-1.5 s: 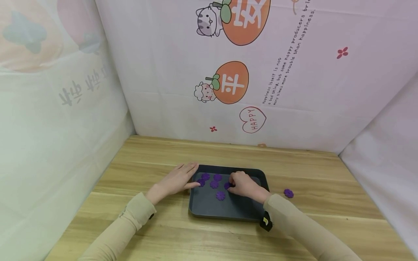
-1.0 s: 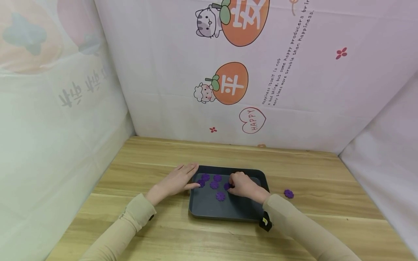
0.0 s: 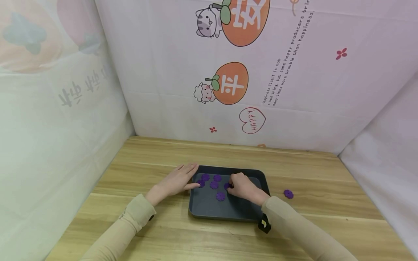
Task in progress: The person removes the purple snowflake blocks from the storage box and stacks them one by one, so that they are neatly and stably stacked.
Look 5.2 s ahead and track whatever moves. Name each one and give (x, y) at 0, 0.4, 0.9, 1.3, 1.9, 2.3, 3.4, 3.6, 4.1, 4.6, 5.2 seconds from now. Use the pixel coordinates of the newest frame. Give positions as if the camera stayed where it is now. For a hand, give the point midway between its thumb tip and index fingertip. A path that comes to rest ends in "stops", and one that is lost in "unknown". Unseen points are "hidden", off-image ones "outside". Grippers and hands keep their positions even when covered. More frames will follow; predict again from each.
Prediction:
purple snowflake block: (228, 186) (228, 186) (227, 186) (228, 187) (232, 188) (238, 186) (269, 182) (273, 182) (283, 185) (288, 190) (288, 192)
right hand: (235, 189) (235, 189) (233, 189) (233, 189) (238, 189) (244, 188) (275, 186) (279, 185) (289, 189) (295, 194) (296, 195)

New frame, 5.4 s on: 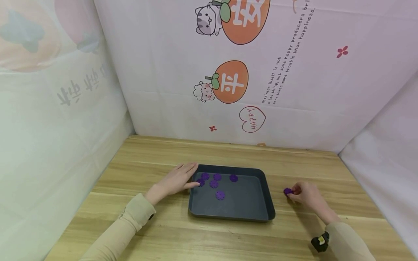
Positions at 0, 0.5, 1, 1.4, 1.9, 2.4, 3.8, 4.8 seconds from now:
right hand: (296, 194) (295, 194) (292, 191) (284, 187) (275, 183) (262, 184) (231, 193) (225, 198)

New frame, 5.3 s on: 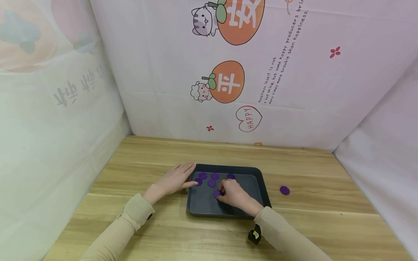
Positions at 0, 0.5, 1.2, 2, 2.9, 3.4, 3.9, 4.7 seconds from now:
purple snowflake block: (217, 194) (215, 195) (215, 195) (215, 196) (216, 195) (223, 192) (236, 185) (256, 181)
right hand: (223, 196) (224, 197) (221, 197) (220, 197) (221, 196) (228, 192) (243, 187) (261, 183)

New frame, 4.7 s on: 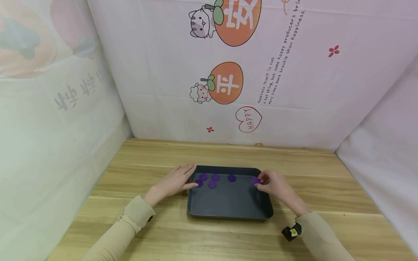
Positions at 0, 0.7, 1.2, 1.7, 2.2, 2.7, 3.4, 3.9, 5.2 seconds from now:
purple snowflake block: (256, 181) (271, 181) (278, 182) (285, 185) (285, 188) (285, 189) (285, 189) hidden (286, 190)
right hand: (262, 184) (277, 184) (284, 185) (290, 189) (293, 191) (292, 191) (291, 190) (281, 183) (250, 176)

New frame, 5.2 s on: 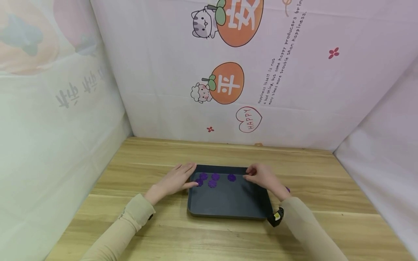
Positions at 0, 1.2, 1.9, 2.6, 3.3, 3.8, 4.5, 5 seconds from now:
dark purple snowflake block: (232, 178) (232, 178) (230, 177) (230, 178) (230, 180) (230, 181) (229, 181) (222, 183)
right hand: (250, 176) (238, 179) stops

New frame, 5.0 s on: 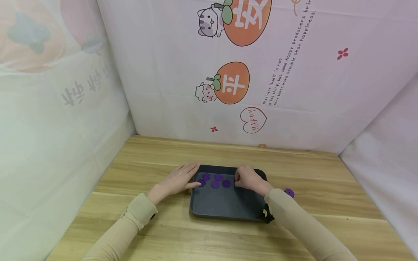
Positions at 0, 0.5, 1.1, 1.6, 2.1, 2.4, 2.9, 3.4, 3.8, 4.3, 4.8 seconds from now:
dark purple snowflake block: (226, 183) (226, 183) (226, 183) (226, 183) (229, 182) (235, 181) (247, 178) (260, 176) (270, 177) (280, 182) (286, 187)
right hand: (240, 183) (233, 184) (231, 183) (231, 183) (235, 182) (241, 181) (253, 178) (265, 178) (275, 180) (286, 185) (291, 190)

